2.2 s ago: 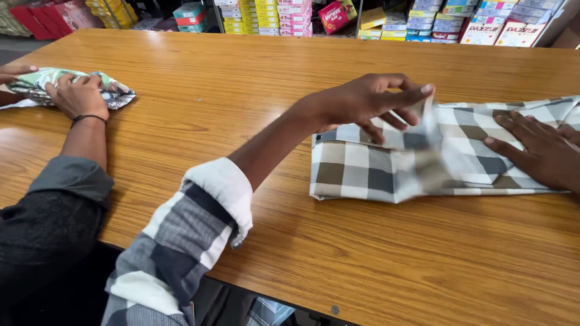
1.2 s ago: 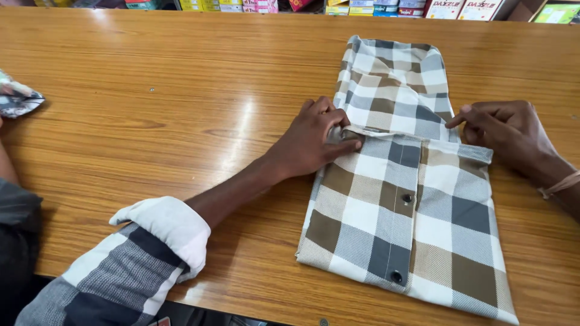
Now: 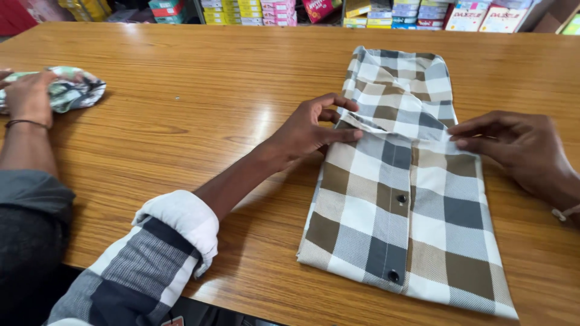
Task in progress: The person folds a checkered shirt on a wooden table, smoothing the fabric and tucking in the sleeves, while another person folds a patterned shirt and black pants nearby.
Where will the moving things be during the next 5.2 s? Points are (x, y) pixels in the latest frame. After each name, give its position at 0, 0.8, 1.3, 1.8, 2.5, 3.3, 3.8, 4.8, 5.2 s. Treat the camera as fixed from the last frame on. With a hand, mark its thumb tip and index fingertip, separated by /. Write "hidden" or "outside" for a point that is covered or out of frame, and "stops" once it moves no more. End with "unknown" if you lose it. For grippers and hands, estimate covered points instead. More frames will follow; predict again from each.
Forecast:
checkered shirt: (403, 177) (394, 149) (394, 156) (400, 149) stops
left hand: (359, 137)/(356, 111) (398, 210)/(384, 135) (394, 183)/(381, 130) (141, 92)/(147, 100) (60, 79)/(73, 81) (114, 89)/(119, 78) (97, 67)/(107, 78) (399, 196)/(410, 142) (388, 199)/(389, 137)
right hand: (465, 144)/(461, 133) (391, 231)/(389, 155) (417, 191)/(413, 137) (426, 187)/(423, 134) (424, 188)/(424, 135) (422, 192)/(417, 138) (421, 188)/(416, 137) (407, 221)/(409, 159) (420, 193)/(426, 139)

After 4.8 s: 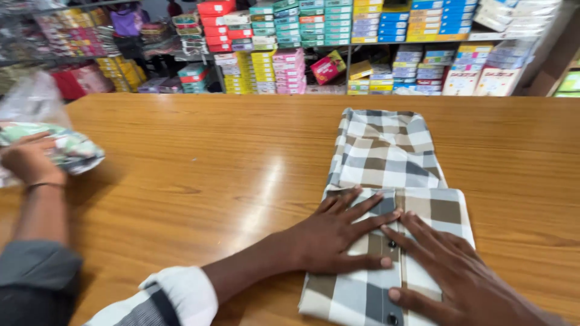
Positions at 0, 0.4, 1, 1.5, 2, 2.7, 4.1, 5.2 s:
left hand: (384, 268)/(395, 212) (374, 272)/(376, 207) (376, 289)/(385, 217) (383, 286)/(387, 221) (381, 300)/(387, 229) (373, 296)/(384, 229) (372, 285)/(382, 226) (367, 277)/(367, 219)
right hand: (400, 292)/(398, 227) (412, 261)/(413, 206) (395, 312)/(381, 243) (396, 313)/(385, 238) (412, 271)/(406, 211) (410, 271)/(404, 211) (408, 268)/(404, 211) (412, 272)/(406, 216)

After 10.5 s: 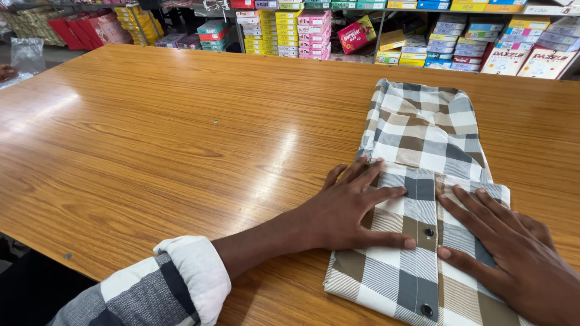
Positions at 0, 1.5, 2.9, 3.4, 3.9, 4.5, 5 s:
checkered shirt: (427, 196) (429, 205) (441, 200) (438, 200) (428, 191) (414, 192) (408, 192)
left hand: (405, 249)/(402, 194) (394, 203)/(405, 212) (394, 195)/(382, 140) (396, 249)/(386, 169) (407, 246)/(374, 143) (390, 216)/(360, 163) (370, 241)/(387, 173)
right hand: (442, 254)/(445, 198) (476, 259)/(449, 224) (504, 216)/(538, 163) (499, 206)/(509, 175) (517, 200)/(514, 165) (486, 233)/(478, 194) (466, 257)/(456, 215)

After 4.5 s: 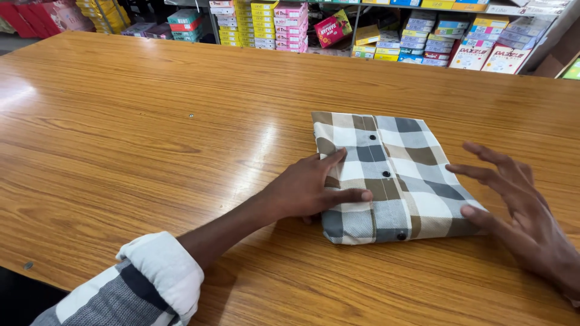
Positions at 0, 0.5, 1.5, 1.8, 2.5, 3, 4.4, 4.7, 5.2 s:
checkered shirt: (391, 177) (386, 176) (395, 209) (398, 229) (420, 251) (399, 233) (411, 203) (412, 204) (411, 177)
left hand: (369, 200)/(339, 150) (350, 226)/(366, 159) (357, 234)/(374, 178) (378, 264)/(389, 197) (390, 244)/(375, 201) (391, 275)/(394, 186) (386, 241)/(388, 240) (412, 292)/(437, 258) (363, 207)/(368, 176)
right hand: (458, 213)/(451, 177) (440, 236)/(431, 197) (441, 257)/(419, 220) (430, 271)/(413, 238) (437, 248)/(424, 182) (419, 279)/(414, 198) (457, 206)/(462, 164) (457, 209)/(460, 168) (475, 199)/(473, 176)

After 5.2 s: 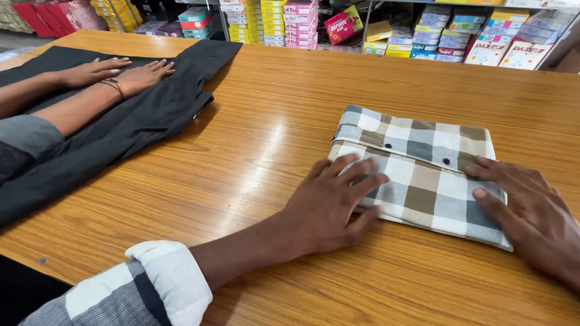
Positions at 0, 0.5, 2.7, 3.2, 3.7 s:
checkered shirt: (415, 172) (400, 191) (402, 236) stops
left hand: (367, 201)/(372, 170) (389, 219)/(391, 184) unknown
right hand: (482, 195)/(480, 173) (477, 202)/(471, 187) (435, 239)/(431, 177) (431, 237)/(426, 176) (428, 238)/(422, 176)

